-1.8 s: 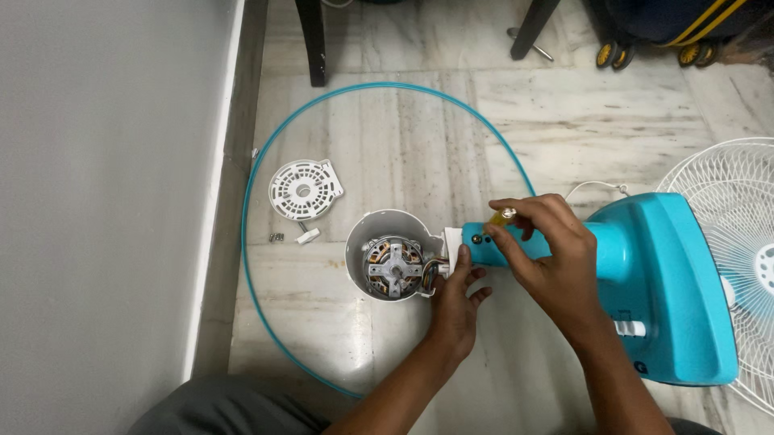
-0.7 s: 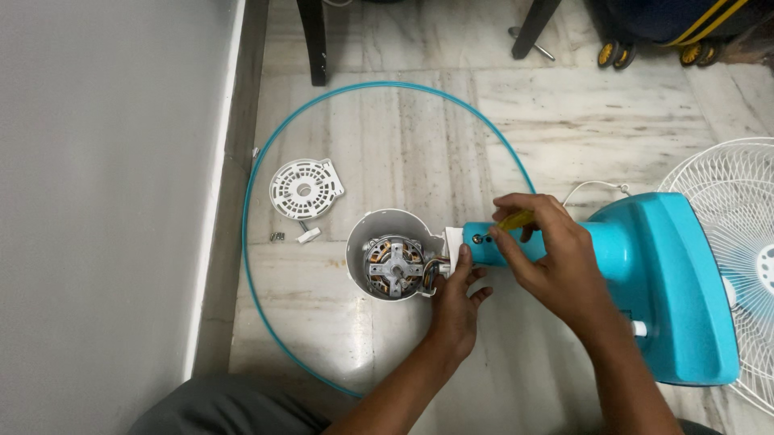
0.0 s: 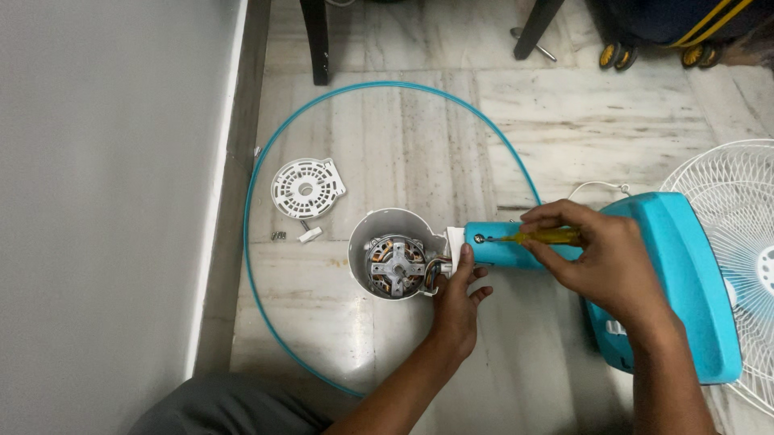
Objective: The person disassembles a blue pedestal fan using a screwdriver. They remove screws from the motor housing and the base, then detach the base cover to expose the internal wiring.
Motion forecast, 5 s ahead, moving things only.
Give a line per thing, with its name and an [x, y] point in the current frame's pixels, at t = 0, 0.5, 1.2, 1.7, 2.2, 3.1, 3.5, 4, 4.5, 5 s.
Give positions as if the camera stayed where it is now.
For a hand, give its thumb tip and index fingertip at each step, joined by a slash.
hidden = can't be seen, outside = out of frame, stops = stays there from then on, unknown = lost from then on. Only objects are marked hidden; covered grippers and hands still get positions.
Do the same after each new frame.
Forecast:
yellow-handled screwdriver: [533, 237] [527, 255] [523, 252] [514, 247] [522, 248] [492, 240] [527, 248] [512, 247] [504, 242] [517, 249]
right hand: [526, 246]/[527, 219] [531, 271]/[517, 245] [521, 265]/[507, 244] [531, 261]/[507, 245] [532, 259]/[507, 243] [484, 250]/[485, 233] [513, 249]/[511, 244] [502, 251]/[499, 243] [485, 245]/[486, 233] [503, 252]/[505, 249]

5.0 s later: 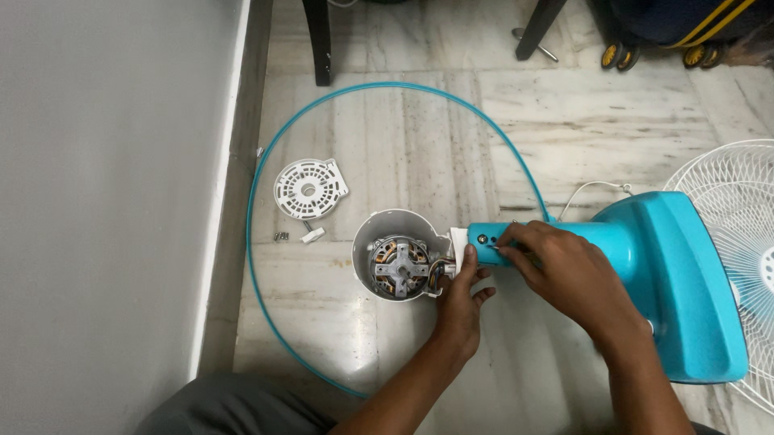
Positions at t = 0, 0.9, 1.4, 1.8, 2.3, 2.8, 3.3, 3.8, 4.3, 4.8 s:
yellow-handled screwdriver: [519, 249] [515, 247] [514, 247] [509, 245] [511, 244] [504, 246] [515, 239] [540, 236] [638, 294] [610, 345]
white fan motor housing: [398, 255] [399, 255] [399, 254] [400, 254] [400, 255] [399, 258] [402, 259] [392, 280] stops
long metal bolt: [483, 239] [483, 239] [483, 239] [484, 237] [484, 236] [482, 238] [486, 232] [492, 221] [556, 252] [532, 269]
small metal nut: hidden hidden hidden hidden hidden hidden hidden [490, 278] [482, 259] [468, 227]
left hand: [470, 249]/[475, 255] [471, 248]/[476, 256] [471, 248]/[474, 256] [471, 249]/[475, 255] [470, 248]/[479, 255] [468, 251]/[481, 252] [471, 253]/[476, 251] [474, 278]/[493, 269] [524, 281]/[531, 261] [468, 243]/[470, 212]
right hand: [504, 252]/[507, 249] [500, 248]/[496, 238] [500, 248]/[497, 235] [490, 248]/[490, 234] [490, 245]/[493, 238] [484, 247]/[485, 234] [488, 236]/[497, 229] [504, 232]/[506, 217] [581, 274]/[587, 252] [552, 297]/[551, 276]

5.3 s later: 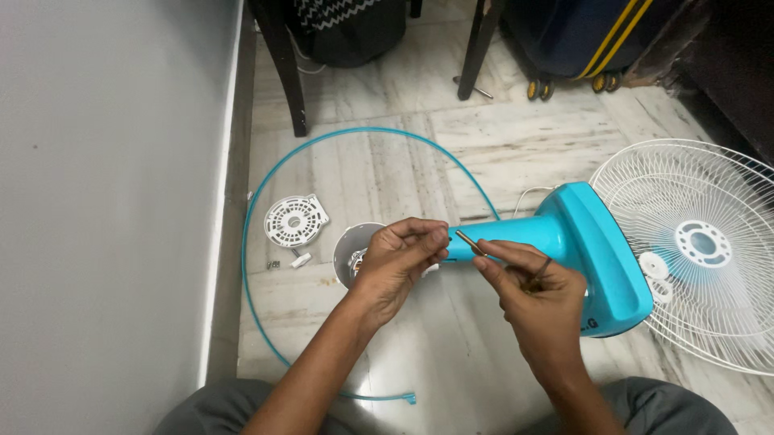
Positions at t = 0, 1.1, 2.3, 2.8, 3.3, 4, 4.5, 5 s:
yellow-handled screwdriver: [533, 280] [528, 281] [509, 294] [502, 300] [519, 293] [527, 285] [498, 293] [526, 283]
long metal bolt: [469, 242] [463, 248] [470, 241] [462, 248] [480, 240] [494, 228] [459, 243] [496, 228]
small metal nut: hidden [453, 233] [463, 232] [469, 231] [475, 231] [488, 220] [453, 237] [491, 220]
left hand: [440, 233]/[445, 230] [450, 242]/[452, 233] [451, 237]/[451, 196] [464, 246]/[460, 186] [441, 225]/[456, 186] [417, 212]/[455, 185] [405, 207]/[455, 183] [408, 212]/[462, 189]
right hand: [480, 261]/[484, 245] [473, 269]/[475, 250] [484, 258]/[474, 247] [470, 262]/[460, 250] [493, 255]/[485, 242] [507, 248]/[500, 236] [472, 261]/[464, 249] [506, 244]/[500, 234]

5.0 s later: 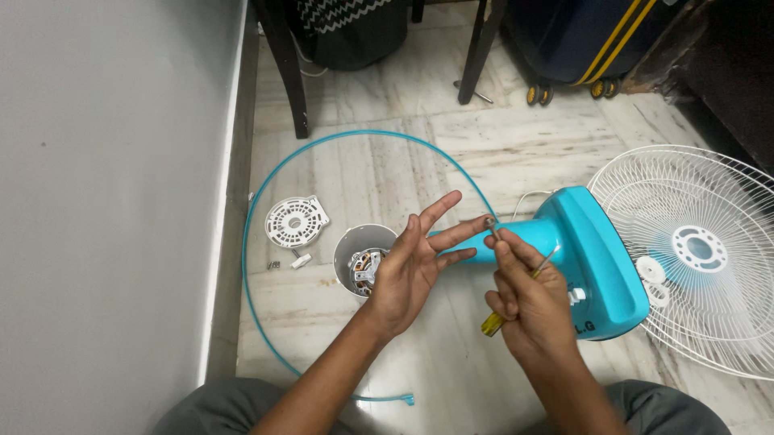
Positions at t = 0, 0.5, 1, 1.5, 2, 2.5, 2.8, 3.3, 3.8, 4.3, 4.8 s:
yellow-handled screwdriver: [524, 286] [506, 292] [520, 285] [499, 297] [494, 290] [494, 287] [505, 286] [513, 260] [498, 275] [493, 288] [503, 282]
white fan motor housing: [362, 259] [362, 259] [362, 259] [362, 259] [362, 259] [362, 259] [362, 259] [362, 259] [376, 272] [384, 265] [383, 261]
long metal bolt: [495, 231] [469, 243] [486, 231] [463, 249] hidden hidden hidden hidden [275, 283] stops
small metal nut: [490, 222] [466, 236] [482, 222] [460, 245] hidden hidden hidden hidden [277, 278] stops
left hand: [408, 215]/[461, 192] [392, 209]/[458, 189] [393, 211]/[462, 193] [457, 231]/[475, 221] [319, 230]/[313, 232] [276, 262]/[260, 262] [275, 279]/[258, 270] [301, 225]/[295, 221] [397, 250]/[383, 226] [396, 316]/[401, 228] [383, 297]/[399, 228]
right hand: [504, 248]/[499, 238] [481, 259]/[474, 246] [498, 250]/[493, 238] [472, 262]/[466, 252] [466, 261]/[457, 252] [465, 258]/[457, 252] [474, 253]/[467, 248] [487, 260]/[491, 249] [471, 260]/[479, 278] [491, 249]/[493, 261] [506, 242]/[509, 255]

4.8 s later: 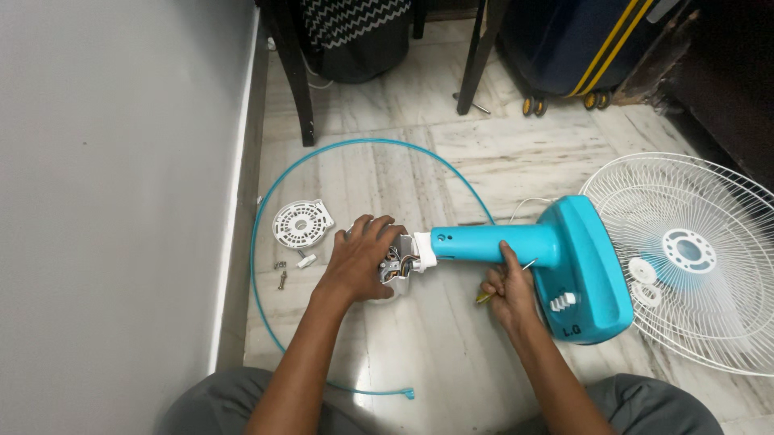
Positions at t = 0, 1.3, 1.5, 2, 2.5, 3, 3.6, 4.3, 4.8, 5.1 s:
yellow-handled screwdriver: [501, 284] [479, 271] [476, 272] [482, 284] [619, 241] [547, 305] [528, 291] [536, 284] [522, 282] [510, 269]
blue fan base with neck: [564, 260] [534, 248] [531, 242] [531, 235] [531, 235] [526, 235] [494, 241] [456, 268] [439, 274] [442, 274]
white fan motor housing: [386, 260] [373, 206] [369, 202] [360, 199] stops
left hand: [385, 297]/[401, 232] [369, 220]/[386, 173] [363, 218]/[386, 170] [367, 242]/[355, 188] [411, 248]/[389, 198] [424, 232]/[412, 203] [486, 279]/[474, 246] [442, 275]/[421, 241] [418, 249]/[422, 221] [429, 251]/[463, 213]
right hand: [502, 245]/[505, 258] [485, 238]/[475, 239] [476, 245]/[485, 235] [471, 254]/[475, 237] [607, 225]/[588, 221] [557, 245]/[536, 257] [503, 270]/[543, 253] [503, 274]/[512, 246] [500, 279]/[508, 252] [501, 280]/[502, 247]

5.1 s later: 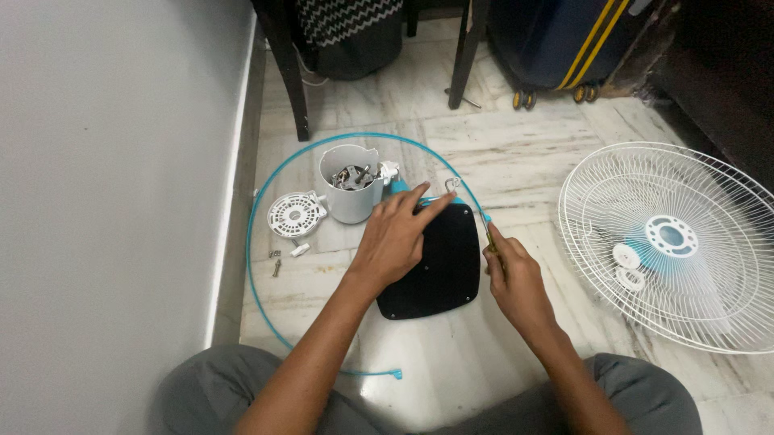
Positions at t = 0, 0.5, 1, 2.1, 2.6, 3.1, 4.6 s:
yellow-handled screwdriver: [495, 248] [490, 240] [491, 246] [490, 232] [484, 235] [493, 240] [495, 241]
left hand: [417, 230]/[448, 192] [446, 240]/[461, 198] stops
right hand: [486, 258]/[488, 228] [484, 246]/[483, 218] [482, 248]/[484, 229] [490, 241]/[482, 221] [484, 240]/[478, 213] [490, 251]/[484, 226] [485, 245]/[506, 229]

